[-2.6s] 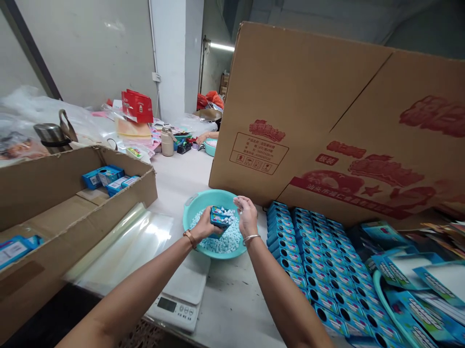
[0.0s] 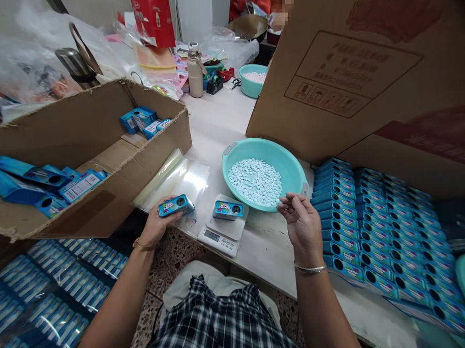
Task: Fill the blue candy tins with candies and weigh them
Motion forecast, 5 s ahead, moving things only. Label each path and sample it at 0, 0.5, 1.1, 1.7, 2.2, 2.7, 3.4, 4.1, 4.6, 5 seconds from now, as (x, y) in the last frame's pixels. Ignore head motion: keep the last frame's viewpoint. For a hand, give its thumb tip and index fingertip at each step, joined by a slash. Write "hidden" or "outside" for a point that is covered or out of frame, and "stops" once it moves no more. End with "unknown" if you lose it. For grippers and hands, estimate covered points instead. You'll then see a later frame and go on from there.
blue candy tin: (228, 210) (228, 210) (228, 210) (290, 166) (287, 169) (249, 183) (232, 213) stops
handful of pale blue candies: hidden hidden hidden hidden hidden (273, 175) (280, 185) (281, 183) (278, 183) (272, 186)
left hand: (182, 213)/(176, 198) (196, 221)/(166, 198) (227, 216)/(222, 203) (278, 165)/(287, 166) (277, 165)/(289, 162) (242, 189)/(237, 176) (219, 221)/(217, 194) (205, 219)/(200, 194) (218, 221)/(212, 194) (244, 222)/(243, 197)
right hand: (295, 197)/(290, 196) (289, 193)/(285, 192) (295, 187)/(286, 187) (279, 160)/(278, 165) (277, 161)/(280, 162) (278, 164)/(280, 165) (287, 176)/(285, 175) (288, 175)/(286, 175) (288, 171)/(284, 173) (278, 171)/(275, 177)

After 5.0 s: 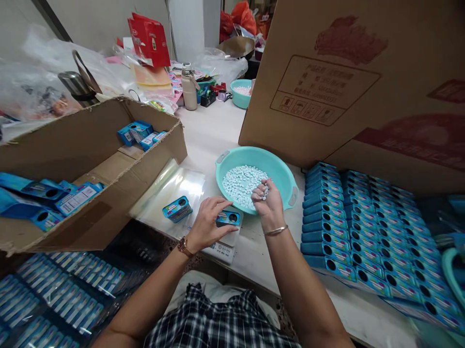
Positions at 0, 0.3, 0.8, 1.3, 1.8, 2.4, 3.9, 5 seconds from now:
blue candy tin: (229, 218) (229, 218) (228, 218) (226, 219) (226, 219) (224, 219) (222, 221) (220, 223)
handful of pale blue candies: (263, 191) (248, 203) (243, 206) (276, 199) (282, 203) (275, 205) (271, 198) (272, 188)
left hand: (237, 227)/(235, 203) (237, 226)/(236, 209) (236, 226)/(236, 209) (213, 217)/(210, 198) (209, 218)/(207, 202) (226, 227)/(221, 211) (219, 226)/(218, 212) (200, 224)/(197, 202)
right hand: (268, 177)/(265, 183) (252, 184)/(247, 192) (252, 188)/(244, 196) (277, 184)/(277, 191) (284, 186)/(283, 196) (279, 189)/(276, 196) (275, 187)/(274, 190) (278, 173)/(272, 178)

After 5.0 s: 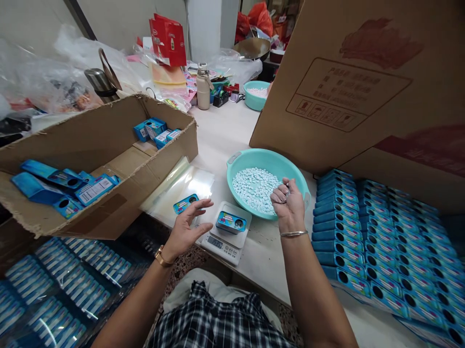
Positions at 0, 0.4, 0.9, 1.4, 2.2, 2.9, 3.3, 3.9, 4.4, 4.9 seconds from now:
blue candy tin: (231, 223) (231, 223) (230, 223) (231, 223) (229, 223) (230, 224) (212, 149) (217, 157) stops
blue candy tin: (187, 205) (187, 205) (187, 205) (187, 205) (187, 205) (187, 205) (187, 205) (187, 205) (188, 207) (234, 221)
handful of pale blue candies: (285, 192) hidden hidden hidden hidden hidden hidden hidden hidden (293, 215)
left hand: (211, 223)/(209, 201) (231, 230)/(232, 206) (229, 229)/(228, 207) (231, 228)/(229, 207) (229, 230)/(227, 207) (226, 226)/(235, 218) (215, 151)/(214, 141) (214, 158)/(210, 140) (194, 211)/(193, 202) (236, 230)/(242, 212)
right hand: (292, 178)/(286, 181) (264, 184)/(264, 191) (238, 216)/(238, 220) (262, 193)/(257, 199) (240, 223)/(243, 223) (275, 198)/(272, 205) (269, 199)/(268, 206) (289, 206)/(286, 210) (293, 202)/(293, 209) (303, 198)/(299, 204)

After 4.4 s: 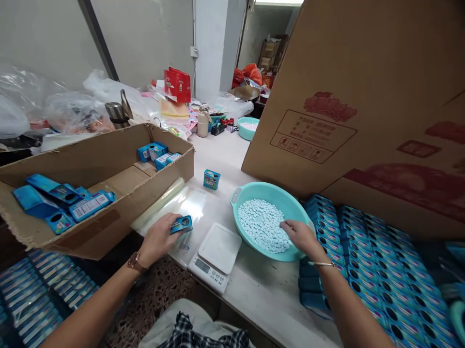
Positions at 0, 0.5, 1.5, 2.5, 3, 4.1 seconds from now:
blue candy tin: (181, 225) (224, 241) (221, 239) (218, 241) (218, 241) (223, 242)
left hand: (187, 229)/(186, 220) (226, 250)/(231, 232) (222, 250)/(222, 219) (217, 249)/(216, 221) (215, 249)/(214, 221) (220, 252)/(225, 229)
right hand: (280, 224)/(280, 231) (286, 220)/(283, 225) (252, 207)/(247, 215) (227, 233)/(227, 241) (229, 241)/(228, 236) (261, 213)/(262, 230)

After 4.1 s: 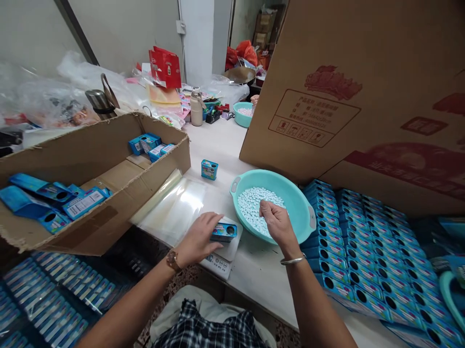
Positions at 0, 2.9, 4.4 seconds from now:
blue candy tin: (224, 232) (208, 173) (208, 173)
pair of blue candy tins: hidden (105, 158) (255, 240)
left hand: (221, 242)/(225, 220) (115, 169)/(93, 135) (258, 231)/(269, 233)
right hand: (262, 201)/(262, 218) (258, 211)/(255, 203) (276, 257)/(275, 244)

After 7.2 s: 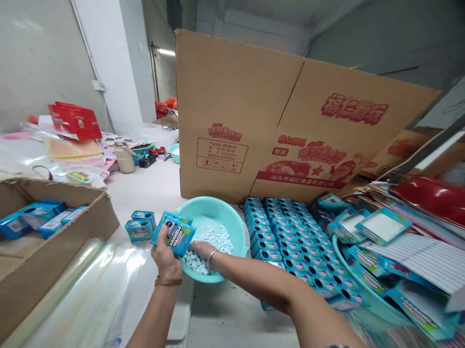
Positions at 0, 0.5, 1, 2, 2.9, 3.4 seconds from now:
pair of blue candy tins: (174, 234) (162, 233) (201, 230) (204, 227) (206, 227) (187, 234)
handful of pale blue candies: hidden (204, 227) (218, 222) (212, 220) hidden hidden
left hand: (164, 225)/(164, 225) (155, 223)/(153, 221) (207, 238)/(202, 220) (211, 235)/(203, 216) (212, 235)/(204, 215) (193, 228)/(184, 216)
right hand: (183, 245)/(185, 248) (205, 216)/(203, 220) (225, 208)/(222, 208) (213, 203)/(213, 203) (214, 202)/(214, 204) (207, 212)/(207, 214)

